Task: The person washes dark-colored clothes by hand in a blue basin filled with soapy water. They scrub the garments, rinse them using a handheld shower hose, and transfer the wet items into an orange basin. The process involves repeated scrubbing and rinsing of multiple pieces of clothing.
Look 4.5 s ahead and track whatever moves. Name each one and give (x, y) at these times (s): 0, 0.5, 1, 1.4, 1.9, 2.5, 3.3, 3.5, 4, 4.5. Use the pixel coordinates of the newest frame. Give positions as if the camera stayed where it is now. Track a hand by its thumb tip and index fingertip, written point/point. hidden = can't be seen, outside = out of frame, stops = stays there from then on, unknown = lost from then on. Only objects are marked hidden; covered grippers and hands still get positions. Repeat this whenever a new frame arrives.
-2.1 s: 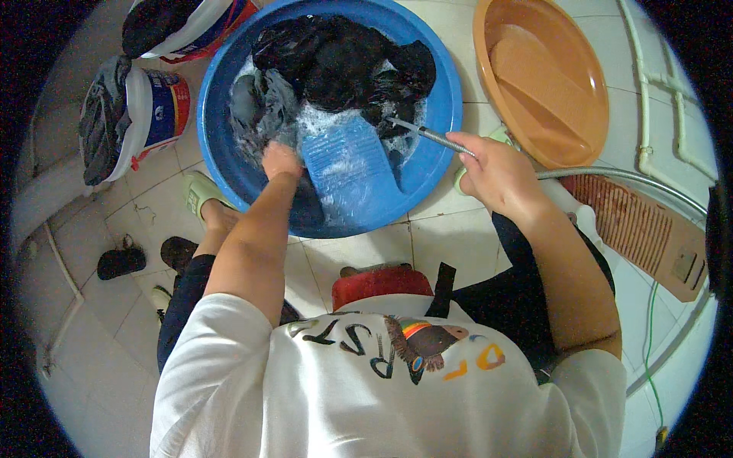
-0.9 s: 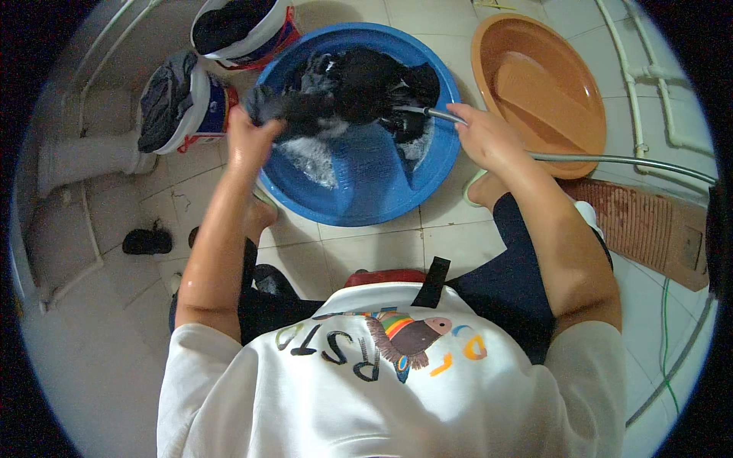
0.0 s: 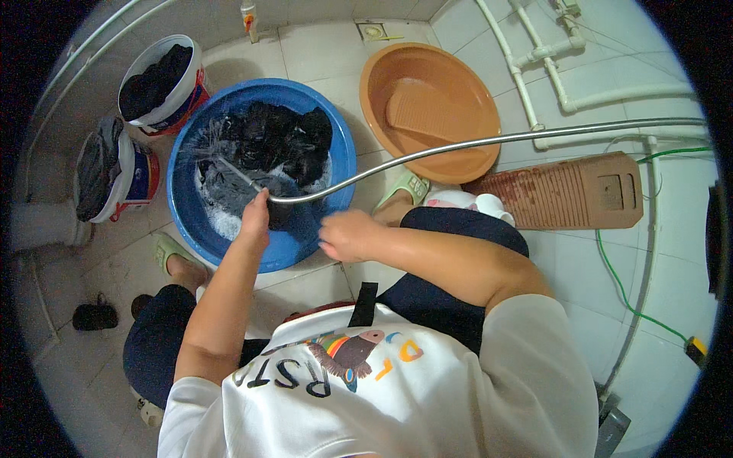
metal shower hose: (447, 148) (431, 173) (442, 138) (441, 163) (426, 151) (430, 153) (478, 173) (482, 175) (446, 156) (436, 155)
orange plastic basin: (431, 113) (430, 113) (413, 77) (445, 62) (418, 89) (402, 99) stops
gray garment: (238, 189) (238, 189) (238, 189) (238, 189) (238, 189) (238, 189) (207, 183) (204, 172) (222, 180) (223, 186)
left hand: (265, 188)/(276, 192) (267, 200)/(273, 207) (259, 200)/(268, 208) (259, 201)/(267, 206) (259, 201)/(270, 209) (260, 199)/(271, 204) (214, 203)/(197, 197) (201, 181)/(173, 167) (233, 228)/(228, 223) (240, 227)/(235, 227)
right hand: (330, 248)/(335, 241) (414, 175)/(418, 175) (449, 58)/(451, 70) (530, 76)/(518, 73) (439, 75)/(446, 83) (371, 172)/(382, 157) (357, 171)/(352, 152) (382, 158)/(375, 142) (370, 166)/(366, 155) (361, 169)/(354, 157)

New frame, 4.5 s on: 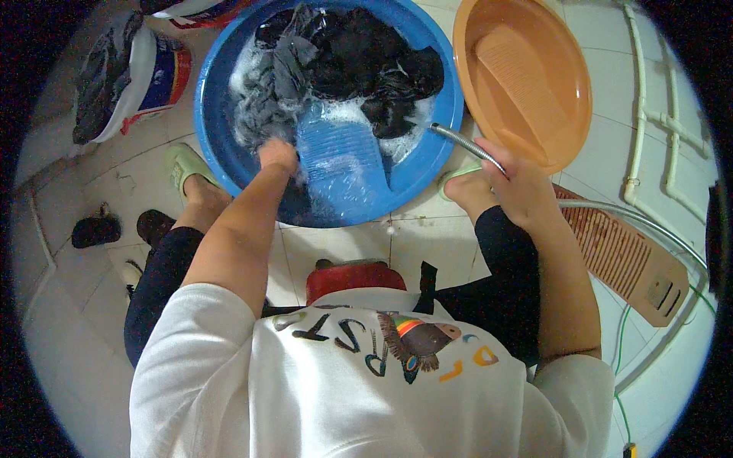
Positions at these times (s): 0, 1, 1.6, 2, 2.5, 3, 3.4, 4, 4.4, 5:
metal shower hose: (578, 204) (586, 216) (577, 204) (579, 201) (579, 207) (581, 210) (581, 207) (573, 204) (575, 200) (562, 181)
gray garment: (275, 97) (229, 98) (279, 84) (284, 79) (274, 96) hidden (200, 97) (276, 95) (270, 92) (254, 11)
left hand: (285, 149)/(278, 146) (145, 95)/(118, 56) (276, 151)/(279, 144) (271, 141)/(277, 131) (263, 147)/(268, 127) unknown
right hand: (490, 164)/(483, 142) (495, 152)/(488, 126) (489, 164)/(484, 140) (487, 159)/(482, 137) (484, 147)/(478, 128) (482, 142)/(475, 121) (489, 147)/(483, 126) (486, 158)/(479, 140) (472, 138)/(451, 124) (330, 145)/(361, 69)

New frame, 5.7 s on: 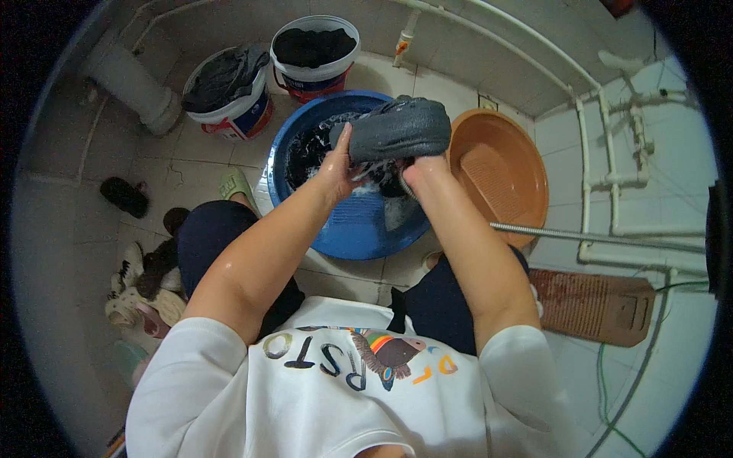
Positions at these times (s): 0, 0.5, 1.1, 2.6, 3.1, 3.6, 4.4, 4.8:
metal shower hose: (538, 231) (555, 228) (558, 259) (542, 243) (536, 240) (545, 238) (531, 219) (510, 222)
gray garment: (395, 129) (396, 142) (390, 158) (413, 114) (470, 153) stops
black garment: (384, 181) (384, 181) (384, 181) (384, 181) (384, 181) (384, 181) (384, 181) (407, 162)
left hand: (345, 123)/(359, 139) (336, 101)/(357, 106) (375, 122)/(382, 127) (416, 101)/(431, 103) (330, 147)/(337, 146) (412, 192)/(415, 189) (411, 195)/(407, 193) (391, 199)/(398, 170)
right hand: (423, 118)/(407, 116) (409, 150)/(405, 145) (410, 131)/(405, 141) (408, 196)/(409, 198) (429, 171)/(428, 175) (418, 165)/(416, 163) (453, 184)/(449, 177) (447, 195)/(442, 189)

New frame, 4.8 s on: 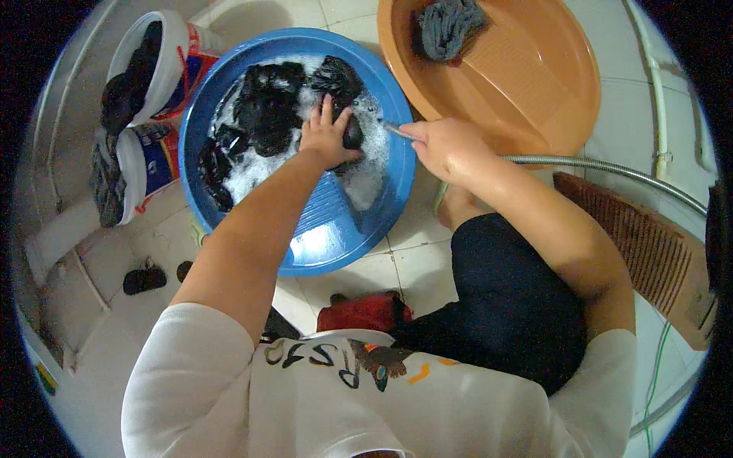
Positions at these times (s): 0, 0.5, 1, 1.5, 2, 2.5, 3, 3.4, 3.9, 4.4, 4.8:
metal shower hose: (544, 160) (535, 167) (547, 167) (555, 169) (554, 176) (549, 174) (542, 167) stops
black garment: (336, 109) (307, 110) (283, 167) (282, 156) (282, 151) (273, 141) (275, 140) hidden hidden hidden hidden
left hand: (355, 153)/(346, 108) (294, 135)/(286, 106) (280, 229)/(259, 185) (320, 230)/(312, 189) (323, 221)/(303, 169) (323, 216)/(297, 156) (321, 217)/(297, 155) unknown
right hand: (417, 142)/(407, 129) (405, 151)/(396, 135) (393, 155)/(385, 144) (402, 151)/(390, 138) (406, 156)/(399, 139) (406, 155)/(398, 136) (408, 171)/(399, 155) (406, 169)/(401, 156) stops

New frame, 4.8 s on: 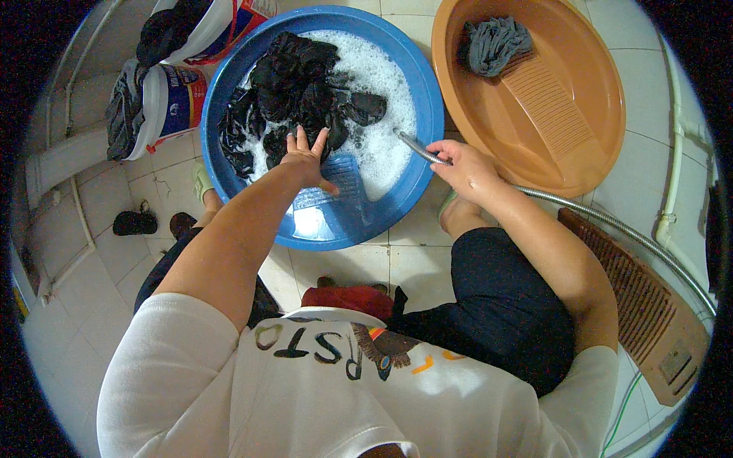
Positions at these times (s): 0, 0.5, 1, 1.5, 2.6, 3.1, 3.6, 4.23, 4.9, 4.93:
black garment: hidden hidden hidden (312, 133) (319, 109) (325, 138) (273, 137) (362, 91) (373, 113) (377, 122)
right hand: (433, 167)/(431, 152) (432, 167)/(430, 153) (427, 182)/(422, 169) (432, 176)/(425, 162) (437, 173)/(433, 161) stops

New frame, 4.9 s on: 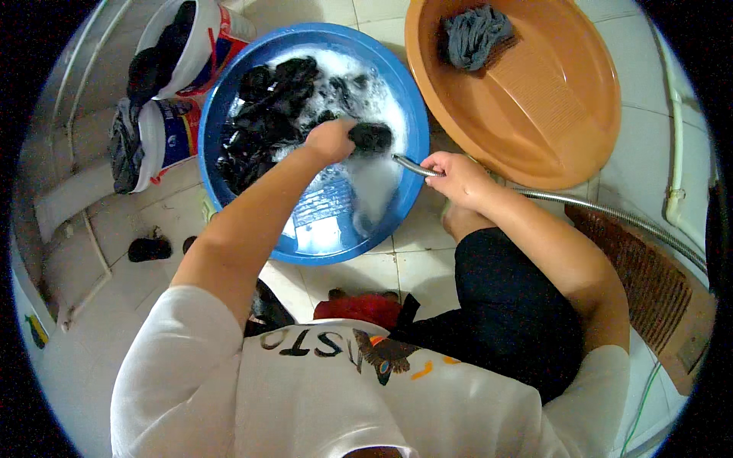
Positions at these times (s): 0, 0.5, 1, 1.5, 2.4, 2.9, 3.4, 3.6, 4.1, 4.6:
black garment: (364, 135) (200, 136) (350, 119) (343, 110) (333, 183) (316, 177) (305, 144) (302, 180) (323, 175) (330, 156)
left hand: (345, 145)/(355, 127) (73, 186)/(106, 81) (337, 135)/(325, 97) (359, 165)/(353, 153) (303, 206)/(309, 203) (361, 198)/(347, 152) (288, 116)/(304, 113) (261, 166)/(269, 147) (341, 217)/(330, 200) (335, 156)/(325, 136)

